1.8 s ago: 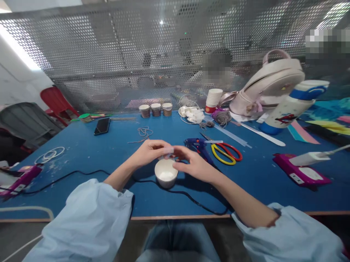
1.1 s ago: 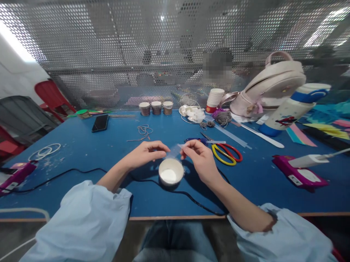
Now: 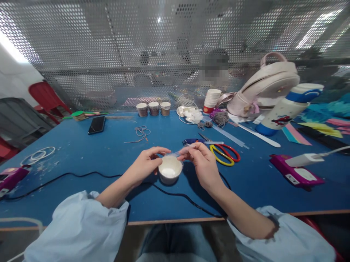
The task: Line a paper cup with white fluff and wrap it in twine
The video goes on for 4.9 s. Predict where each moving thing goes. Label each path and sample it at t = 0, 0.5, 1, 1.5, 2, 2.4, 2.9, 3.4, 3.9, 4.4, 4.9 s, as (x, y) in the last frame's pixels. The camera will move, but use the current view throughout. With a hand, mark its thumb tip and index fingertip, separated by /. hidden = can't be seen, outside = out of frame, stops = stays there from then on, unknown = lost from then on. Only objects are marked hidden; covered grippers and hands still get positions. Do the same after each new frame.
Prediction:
sheer lace ribbon: (173, 154) (178, 148) (181, 155) (177, 156) stops
blue hot glue gun: (194, 142) (194, 142) (199, 146) (215, 148) (181, 179) (180, 180) (180, 179) (180, 179) (183, 183) (225, 158) (199, 147)
left hand: (161, 162)/(170, 155) (170, 155)/(168, 159) (170, 156)/(167, 159) (168, 155)/(165, 159) (169, 155)/(165, 158) (169, 155)/(165, 159) (169, 156)/(165, 158) (169, 155)/(165, 158) (170, 156)/(165, 160) (167, 157)/(167, 159) (165, 160)/(164, 161)
right hand: (189, 147)/(190, 150) (189, 145)/(190, 150) (201, 153)/(204, 152) (206, 153)/(203, 160) (186, 182)/(183, 181) (185, 182)/(184, 180) (184, 181)/(184, 181) (182, 180)/(186, 181) (186, 184)/(185, 183) (213, 163)/(213, 169) (195, 148)/(200, 157)

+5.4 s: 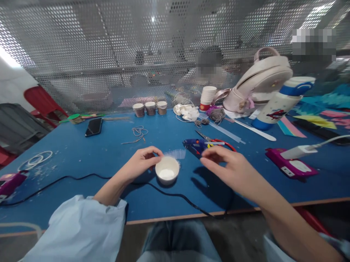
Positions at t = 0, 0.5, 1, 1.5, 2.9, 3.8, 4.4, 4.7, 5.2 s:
sheer lace ribbon: (176, 154) (172, 155) (170, 154) (167, 154) (158, 158) (158, 160) (160, 158) stops
left hand: (163, 158)/(163, 159) (163, 183)/(168, 154) (162, 180)/(167, 161) (156, 161)/(159, 163) (152, 166)/(155, 167) (153, 167)/(158, 168) stops
right hand: (201, 157)/(202, 159) (178, 154)/(176, 156) (158, 168)/(154, 171) (176, 134)/(175, 136) (163, 158)/(160, 161) (163, 160)/(162, 164) (168, 162)/(164, 164) (168, 160)/(168, 164) (168, 159)/(168, 163)

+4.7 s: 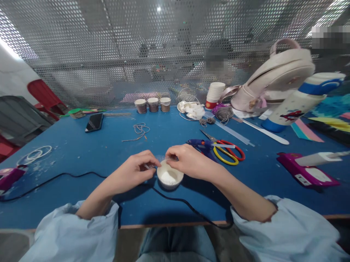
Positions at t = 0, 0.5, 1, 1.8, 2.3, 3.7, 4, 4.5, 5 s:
sheer lace ribbon: (161, 158) (161, 158) (163, 158) (163, 157) (163, 157) (165, 154) (165, 154) (165, 154) (170, 153)
left hand: (154, 170)/(161, 171) (155, 171)/(161, 171) (156, 170)/(162, 171) (157, 170)/(162, 170) (158, 170)/(163, 171) (147, 143)/(146, 146) (146, 145)/(147, 146) (150, 143)/(152, 145) (172, 144)/(175, 143)
right hand: (170, 161)/(169, 165) (170, 160)/(169, 164) (170, 164)/(172, 165) (175, 161)/(172, 163) (170, 160)/(169, 164) (178, 140)/(177, 137) (177, 138)/(178, 138) (176, 144)/(179, 139) (174, 146)/(175, 143)

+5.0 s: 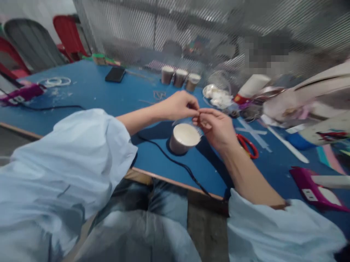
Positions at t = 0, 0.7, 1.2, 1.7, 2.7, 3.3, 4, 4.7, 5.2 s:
sheer lace ribbon: (190, 122) (186, 122) (187, 120) (186, 120) (188, 122) (186, 122) (192, 118) (200, 118) (200, 108)
blue hot glue gun: (231, 125) (231, 125) (231, 125) (231, 125) (231, 125) (231, 125) (226, 129) (222, 132) (220, 132)
left hand: (195, 115)/(197, 116) (130, 70)/(127, 81) (116, 77)/(116, 81) unknown
right hand: (198, 115)/(200, 113) (194, 118)/(194, 116) (195, 120)/(194, 118) (192, 119)/(192, 120) (194, 120)/(192, 119) (197, 119)/(194, 119) (213, 120)/(204, 123) (225, 137)/(222, 139) (218, 135)/(214, 137)

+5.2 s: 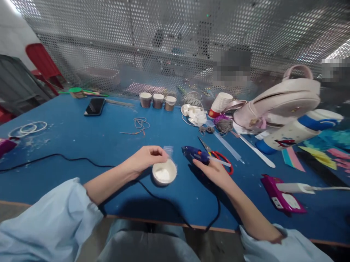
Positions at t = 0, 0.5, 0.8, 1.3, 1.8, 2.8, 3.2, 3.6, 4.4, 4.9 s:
twine-wrapped paper cup with white fluff: (165, 172) (165, 173) (165, 172) (163, 172) (165, 172) (164, 163) (164, 162) stops
sheer lace ribbon: (168, 151) (173, 151) (173, 151) (177, 152) (173, 159) (178, 161) (182, 159) (176, 154) (172, 146) (173, 149)
blue hot glue gun: (196, 155) (216, 162) (216, 180) (188, 190) (199, 149) (197, 156) (200, 147) (205, 148) (196, 160) (186, 163)
left hand: (169, 160)/(166, 159) (172, 158)/(171, 161) (174, 156)/(172, 158) (179, 156)/(171, 159) (164, 155)/(165, 159) (164, 174)/(167, 154) (164, 173)/(167, 154) (163, 167)/(164, 150) (166, 167)/(163, 148) (167, 169)/(164, 149)
right hand: (194, 160)/(192, 160) (206, 167)/(203, 169) (204, 185)/(203, 182) (191, 195)/(187, 193) (187, 156)/(187, 160) (184, 161)/(184, 156) (189, 154)/(189, 151) (192, 152)/(191, 150) (185, 164)/(187, 165) (181, 168)/(183, 170)

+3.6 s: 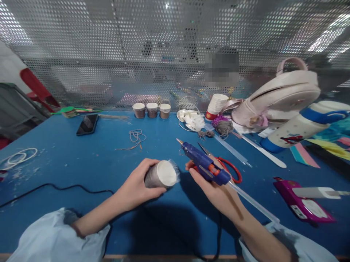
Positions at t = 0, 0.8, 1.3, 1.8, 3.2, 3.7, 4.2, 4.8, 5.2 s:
twine-wrapped paper cup with white fluff: (161, 175) (163, 174) (163, 176) (163, 176) (162, 170) (161, 171) (163, 174) (160, 168) (160, 169)
sheer lace ribbon: (175, 170) (169, 160) (171, 164) (173, 164) (169, 159) (166, 158) (165, 157) (162, 155) (162, 155)
blue hot glue gun: (206, 164) (198, 180) (188, 183) (186, 185) (207, 165) (194, 156) (196, 157) (190, 158) (188, 157)
left hand: (163, 187)/(162, 166) (166, 186)/(161, 164) (167, 188)/(162, 165) (168, 190)/(163, 166) (162, 182)/(160, 161) (153, 164)/(156, 156) (158, 163)/(157, 170) (153, 160)/(156, 163) (152, 161)/(154, 163)
right hand: (192, 167)/(191, 164) (187, 183)/(189, 184) (182, 188)/(185, 190) (183, 189)/(183, 189) (192, 169)/(193, 177) (188, 158)/(190, 167) (188, 159)/(188, 167) (185, 161)/(185, 164) (187, 162)/(186, 164)

